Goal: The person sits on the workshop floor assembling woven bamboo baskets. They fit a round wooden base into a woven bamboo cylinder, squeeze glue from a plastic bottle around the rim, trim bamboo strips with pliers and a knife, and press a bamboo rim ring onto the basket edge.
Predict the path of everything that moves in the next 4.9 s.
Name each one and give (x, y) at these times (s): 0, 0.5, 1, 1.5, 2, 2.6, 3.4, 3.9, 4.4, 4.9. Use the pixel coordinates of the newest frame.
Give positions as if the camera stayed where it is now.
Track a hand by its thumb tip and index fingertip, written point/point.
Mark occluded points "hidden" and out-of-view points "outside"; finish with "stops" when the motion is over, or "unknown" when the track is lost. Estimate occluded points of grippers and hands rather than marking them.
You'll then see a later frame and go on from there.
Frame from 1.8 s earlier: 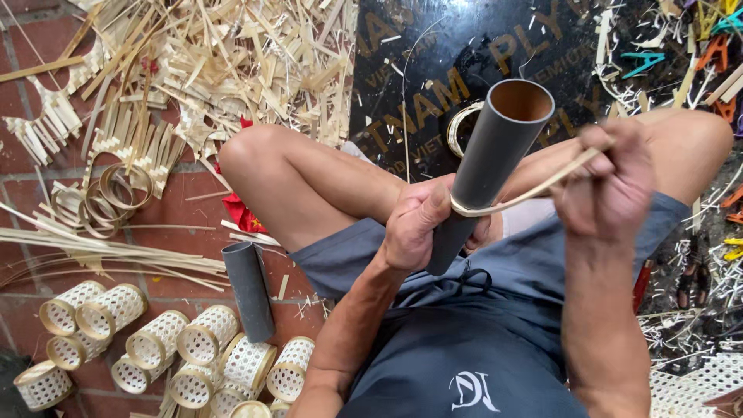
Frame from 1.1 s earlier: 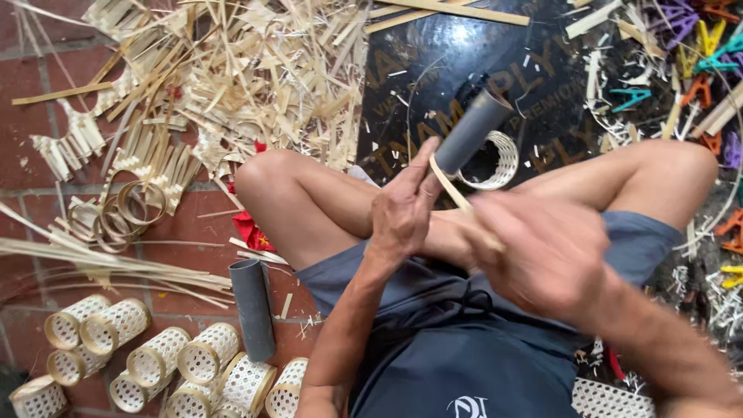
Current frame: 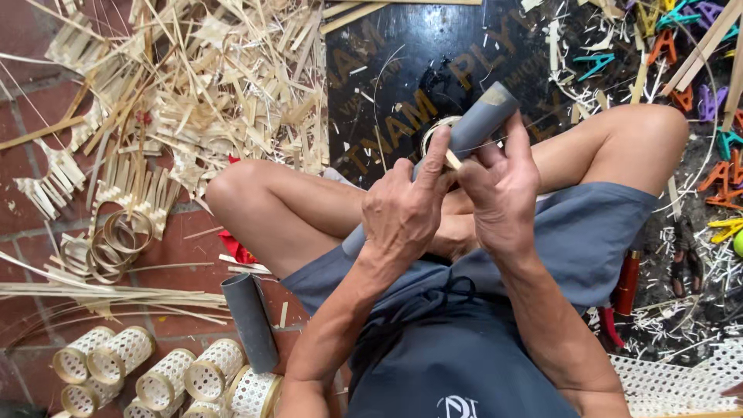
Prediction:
long gray plastic pipe: (434, 166) (463, 217) (392, 172) (249, 92) (302, 126) stops
thin bamboo rim strip: (453, 161) (453, 224) (409, 195) (403, 130) (414, 182) (416, 225) (391, 244) (386, 252) stops
dark metal cutting pliers: (685, 261) (685, 261) (685, 261) hidden hidden (690, 267) (478, 276) (460, 296) (464, 282) (463, 291)
left hand: (449, 174)/(442, 126) (438, 221)/(459, 237) (376, 183)/(393, 168) (262, 75)/(248, 89) (348, 203)/(368, 197) (450, 251)/(459, 245) (452, 266)/(451, 263) (433, 285)/(427, 284) (435, 275)/(432, 273) (437, 282)/(430, 280)
right hand: (464, 162)/(496, 99) (456, 221)/(456, 165) (419, 169)/(401, 140) (399, 152)/(397, 137) (425, 222)/(427, 192) (656, 272)/(664, 261) (490, 298)/(484, 260) (480, 323)/(454, 308) (477, 312)/(467, 266) (475, 320)/(455, 305)

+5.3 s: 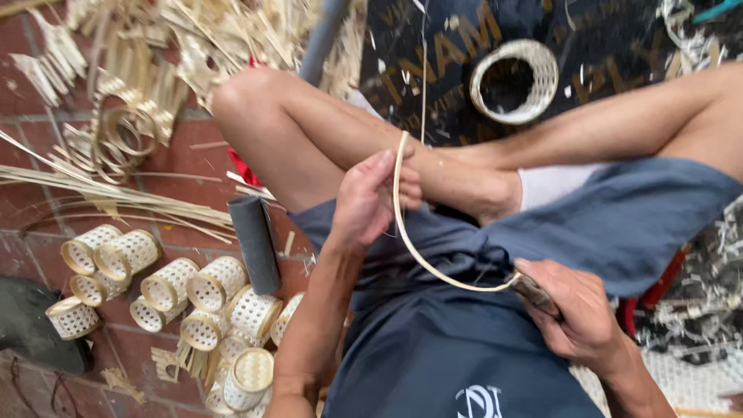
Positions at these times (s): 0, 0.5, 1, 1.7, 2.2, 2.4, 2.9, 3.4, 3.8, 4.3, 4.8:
thin bamboo rim strip: (414, 253) (384, 153) (390, 168) (388, 173) (389, 173) (388, 175) (388, 145) (440, 154) (559, 194) (648, 214) (558, 158)
dark metal cutting pliers: (536, 296) (533, 213) (499, 224) (493, 229) (490, 231) (488, 233) (561, 254) (643, 277) (716, 297) stops
woven bamboo cylinder: (513, 82) (513, 82) (513, 82) (513, 82) (513, 82) (513, 82) (513, 82) (513, 82) (513, 82) (493, 93) (508, 78)
left hand: (385, 153)/(412, 153) (448, 182)/(458, 168) (462, 206)/(463, 198) (455, 209)/(450, 204) (449, 217)/(446, 209) (447, 216)/(445, 210) (383, 175)/(386, 165) (303, 95)/(325, 76) (437, 105)/(452, 96) (494, 62)/(493, 59) (437, 88)/(456, 75)
right hand: (527, 293)/(526, 262) (526, 239)/(552, 186) (494, 247)/(498, 213) (483, 247)/(484, 215) (481, 253)/(476, 230) (482, 261)/(468, 241) (632, 242)/(647, 215) (710, 279)/(742, 273) (717, 231)/(693, 211) outside (722, 172)/(704, 158)

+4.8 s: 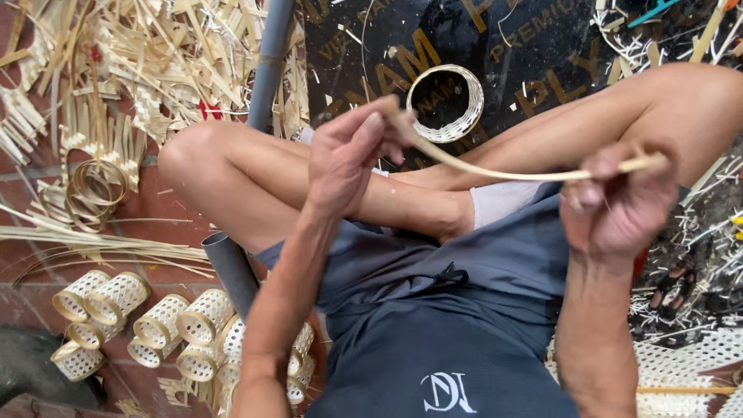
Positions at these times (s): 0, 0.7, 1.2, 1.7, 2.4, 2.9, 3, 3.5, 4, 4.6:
thin bamboo rim strip: (505, 175) (446, 69) (444, 69) (443, 68) (439, 65) (439, 64) (441, 65) (438, 69) (440, 75) (411, 159)
woven bamboo cylinder: (445, 103) (447, 110) (442, 107) (444, 107) (441, 102) (442, 100) (444, 101) (442, 102) (444, 111) (434, 191)
left hand: (376, 121)/(394, 105) (437, 175)/(445, 159) (430, 159)/(438, 146) (439, 134)/(435, 137) (427, 149)/(432, 139) (422, 150)/(418, 144) (424, 149)/(420, 143) (425, 147)/(421, 143) (424, 159)/(436, 139) (402, 235)/(423, 221)
right hand: (667, 173)/(648, 160) (497, 168)/(494, 157) (485, 159)/(483, 147) (483, 158)/(474, 143) (463, 146)/(453, 130) (451, 134)/(450, 132) (456, 134)/(454, 132) (458, 135)/(455, 133) (460, 132)/(456, 121) (424, 159)/(416, 151)

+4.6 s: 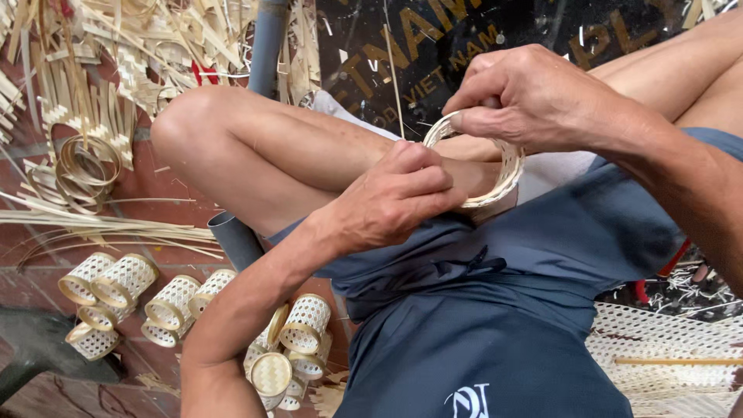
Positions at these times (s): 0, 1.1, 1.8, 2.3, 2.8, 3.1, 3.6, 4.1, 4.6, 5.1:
thin bamboo rim strip: (447, 121) (477, 195) (471, 225) (476, 199) (468, 183) (471, 125) outside outside outside outside
woven bamboo cylinder: (474, 159) (474, 204) (470, 219) (475, 215) (472, 216) (471, 165) (471, 15) (471, 15) (457, 7) (461, 8)
left hand: (436, 212)/(463, 195) (440, 275)/(460, 255) (433, 288)/(438, 276) (445, 280)/(452, 269) (422, 260)/(430, 243) (444, 230)/(462, 211) outside outside outside (423, 7)/outside
right hand: (461, 121)/(450, 112) (495, 275)/(482, 246) (498, 269)/(495, 259) (495, 275)/(480, 254) (488, 274)/(476, 262) (504, 205)/(531, 146) outside outside outside outside

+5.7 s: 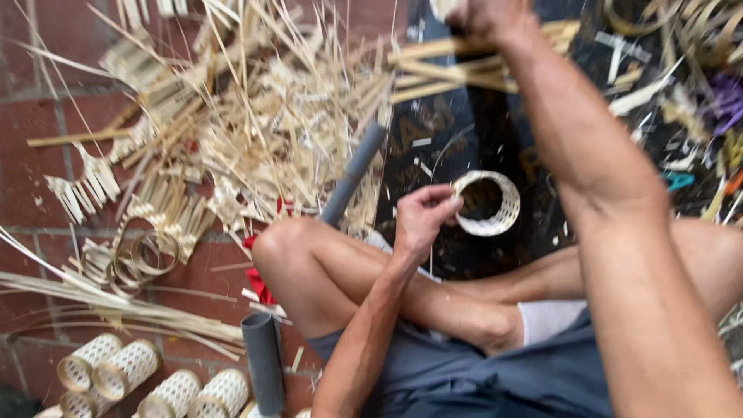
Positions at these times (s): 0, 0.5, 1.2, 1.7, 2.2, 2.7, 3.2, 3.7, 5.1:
thin bamboo rim strip: (484, 174) (488, 172) (495, 176) (493, 187) (489, 190) (488, 190) (486, 191) (487, 194) (489, 201)
woven bamboo cylinder: (485, 203) (486, 202) (489, 209) (487, 219) (486, 220) (485, 221) (482, 221) (482, 225) (485, 231)
round woven bamboo base: hidden (546, 125) (490, 204) (487, 216) (487, 218) (485, 219) (482, 219) (483, 224) (485, 231)
left hand: (457, 198)/(455, 189) (454, 196)/(455, 183) (458, 203)/(459, 185) (466, 205)/(468, 183) (476, 247)/(454, 194) (475, 235)/(454, 191) (474, 237)/(452, 193) (487, 208)/(477, 178) (489, 212)/(481, 193)

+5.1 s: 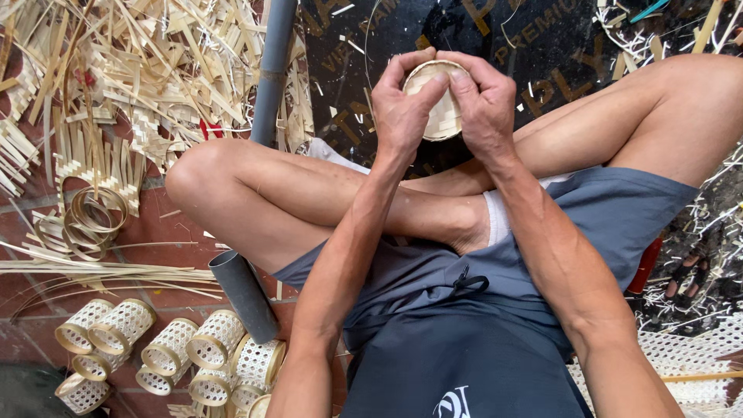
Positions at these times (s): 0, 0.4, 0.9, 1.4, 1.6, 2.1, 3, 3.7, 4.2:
thin bamboo rim strip: (438, 62) (443, 56) (445, 50) (441, 65) (441, 67) (445, 71) (460, 170) (470, 188) (459, 158)
woven bamboo cylinder: (439, 102) (443, 99) (446, 92) (443, 105) (444, 106) (448, 58) (456, 148) (463, 154) (455, 154)
round woven bamboo base: (439, 102) (443, 98) (446, 91) (443, 103) (443, 105) (445, 100) (460, 185) stops
left hand: (440, 77)/(430, 56) (436, 66)/(433, 54) (424, 72)/(417, 49) (423, 113)/(410, 75) (421, 115)/(409, 78) (420, 119)/(405, 102) (441, 184)/(432, 170) (457, 198)/(451, 185) (437, 178)/(426, 167)
right hand: (451, 72)/(441, 57) (447, 62)/(442, 51) (458, 57)/(454, 39) (459, 100)/(471, 71) (459, 125)/(478, 72) (467, 115)/(501, 64) (490, 176)/(497, 159) (484, 197)/(498, 182) (482, 174)/(497, 160)

